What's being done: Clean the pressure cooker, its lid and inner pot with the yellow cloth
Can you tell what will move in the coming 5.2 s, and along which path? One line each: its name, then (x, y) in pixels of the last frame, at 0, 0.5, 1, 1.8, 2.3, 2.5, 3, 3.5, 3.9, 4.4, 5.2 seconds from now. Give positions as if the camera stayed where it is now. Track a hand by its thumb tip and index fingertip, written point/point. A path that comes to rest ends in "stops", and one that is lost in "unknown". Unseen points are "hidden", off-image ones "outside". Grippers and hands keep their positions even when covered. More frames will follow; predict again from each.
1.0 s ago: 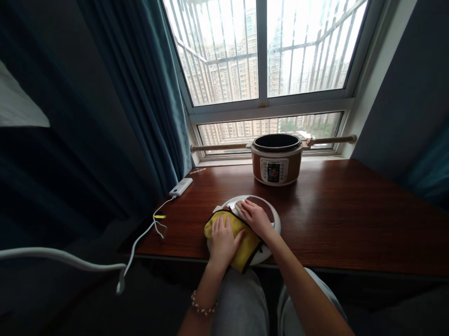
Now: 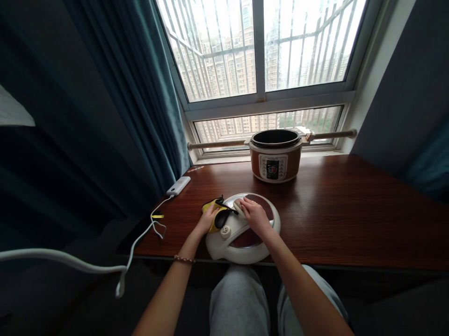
yellow cloth with black trim: (217, 213) (215, 250) (272, 234) (246, 246) (278, 230) (272, 210) (269, 210) (273, 226) (242, 188) (254, 210) (253, 209)
left hand: (218, 209)/(220, 205) (217, 247)/(210, 234) (280, 254)/(282, 236) (250, 263)/(257, 238) (279, 226)/(281, 215) (279, 210)/(278, 204) (275, 208)/(274, 202) (275, 229)/(282, 220) (238, 187)/(244, 177) (255, 207)/(254, 205) (253, 203)/(249, 199)
right hand: (242, 206)/(238, 201) (242, 207)/(238, 201) (242, 207)/(237, 203) (263, 195)/(258, 191) (297, 194)/(287, 194) (298, 194)/(288, 194) (297, 195)/(290, 194) (279, 201)/(276, 199) stops

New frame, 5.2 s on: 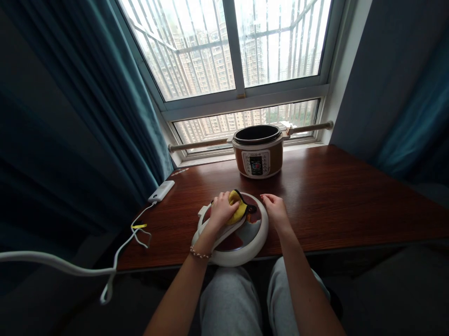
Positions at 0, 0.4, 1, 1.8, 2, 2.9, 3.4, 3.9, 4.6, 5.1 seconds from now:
yellow cloth with black trim: (237, 208) (231, 210) (245, 216) (279, 194) (279, 193) (279, 191) (275, 204) (270, 220) (295, 116) (284, 132)
white pressure cooker lid: (232, 230) (232, 230) (232, 230) (233, 229) (232, 229) (185, 223) (184, 224) (179, 222) stops
left hand: (237, 202)/(233, 198) (238, 217)/(240, 203) (250, 219)/(253, 211) (240, 222)/(240, 206) (240, 218)/(240, 204) (191, 201)/(183, 197) (193, 201)/(183, 198) (197, 198)/(187, 193) (219, 154)/(221, 159) unknown
right hand: (263, 195)/(260, 195) (262, 196)/(259, 196) (255, 196)/(250, 194) (293, 189)/(290, 190) (291, 189)/(289, 190) (297, 191)/(288, 188) unknown

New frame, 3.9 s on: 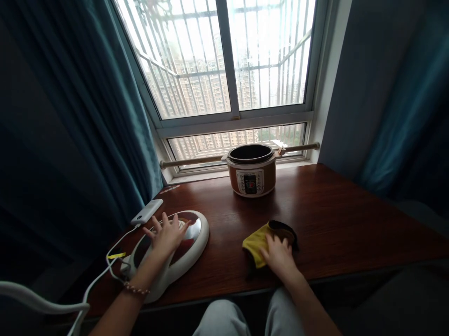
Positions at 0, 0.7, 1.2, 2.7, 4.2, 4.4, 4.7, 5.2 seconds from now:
yellow cloth with black trim: (267, 244) (287, 138) (277, 151) (287, 164) hidden (232, 223) (217, 199) (226, 226)
brown and white pressure cooker body: (252, 175) (252, 175) (253, 177) (254, 202) stops
inner pot with black lining: (250, 153) (250, 153) (250, 153) (251, 171) stops
left hand: (189, 220)/(178, 214) (214, 172)/(216, 177) unknown
right hand: (264, 244)/(266, 235) (289, 137)/(290, 141) (276, 151)/(280, 149) (286, 164)/(289, 164) unknown

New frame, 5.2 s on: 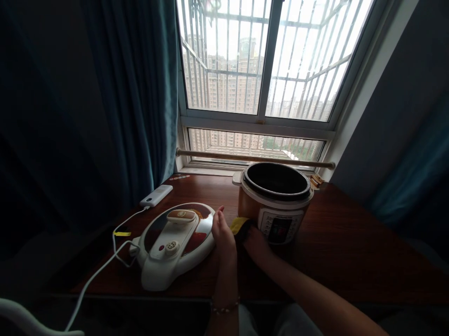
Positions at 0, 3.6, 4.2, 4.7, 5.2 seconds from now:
yellow cloth with black trim: (241, 227) (284, 247) (289, 208) (307, 223) (301, 221)
left hand: (219, 212)/(224, 206) (251, 214)/(255, 212) (251, 215)/(256, 214) stops
right hand: (242, 236)/(235, 231) (283, 245)/(284, 232) (265, 231)/(261, 214) (301, 227)/(310, 215) (275, 226)/(289, 209)

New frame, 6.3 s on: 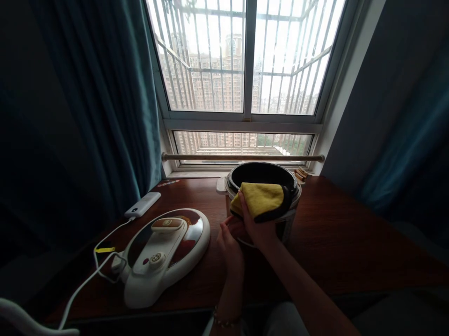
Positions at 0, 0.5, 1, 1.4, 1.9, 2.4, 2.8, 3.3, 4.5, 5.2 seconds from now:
yellow cloth with black trim: (261, 201) (268, 194) (272, 193) (276, 187) (310, 155) (288, 178) (297, 158) hidden (387, 244) (346, 182)
inner pot with black lining: (262, 176) (262, 176) (262, 176) (262, 176) (262, 176) (262, 180) (265, 171) (419, 161) (352, 251) (348, 249)
left hand: (222, 222)/(233, 218) (219, 222)/(232, 217) (225, 221)/(236, 218) (227, 217)/(235, 216) (230, 176)/(229, 185) (237, 181)/(232, 183) (233, 161)/(230, 163) (313, 140)/(308, 149) (313, 237)/(312, 243) (284, 245)/(283, 249)
right hand: (242, 212)/(239, 195) (261, 195)/(265, 199) (265, 195)/(267, 199) (275, 185)/(274, 192) (331, 131)/(320, 138) (286, 179)/(288, 174) (290, 156)/(297, 151) unknown

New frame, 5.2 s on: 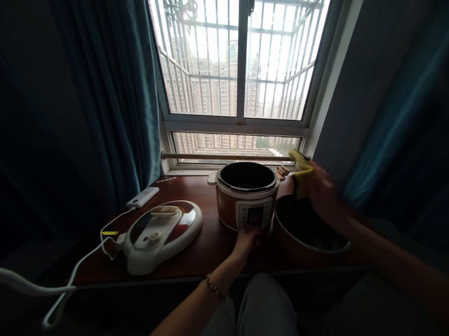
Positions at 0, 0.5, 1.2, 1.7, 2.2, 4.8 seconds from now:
yellow cloth with black trim: (302, 172) (249, 190) (281, 169) (333, 214) (285, 205) (276, 213)
brown and white pressure cooker body: (246, 202) (243, 189) (246, 176) stops
inner pot with black lining: (310, 231) (310, 231) (310, 231) (303, 227) (255, 220) (251, 220)
left hand: (259, 226)/(259, 229) (249, 220)/(249, 215) (266, 212)/(269, 221) (275, 217)/(269, 223) (227, 210)/(222, 216) (222, 213)/(219, 219)
right hand: (308, 182)/(304, 169) (246, 199)/(243, 180) (284, 176)/(281, 174) (324, 212)/(324, 214) (278, 200)/(278, 202) unknown

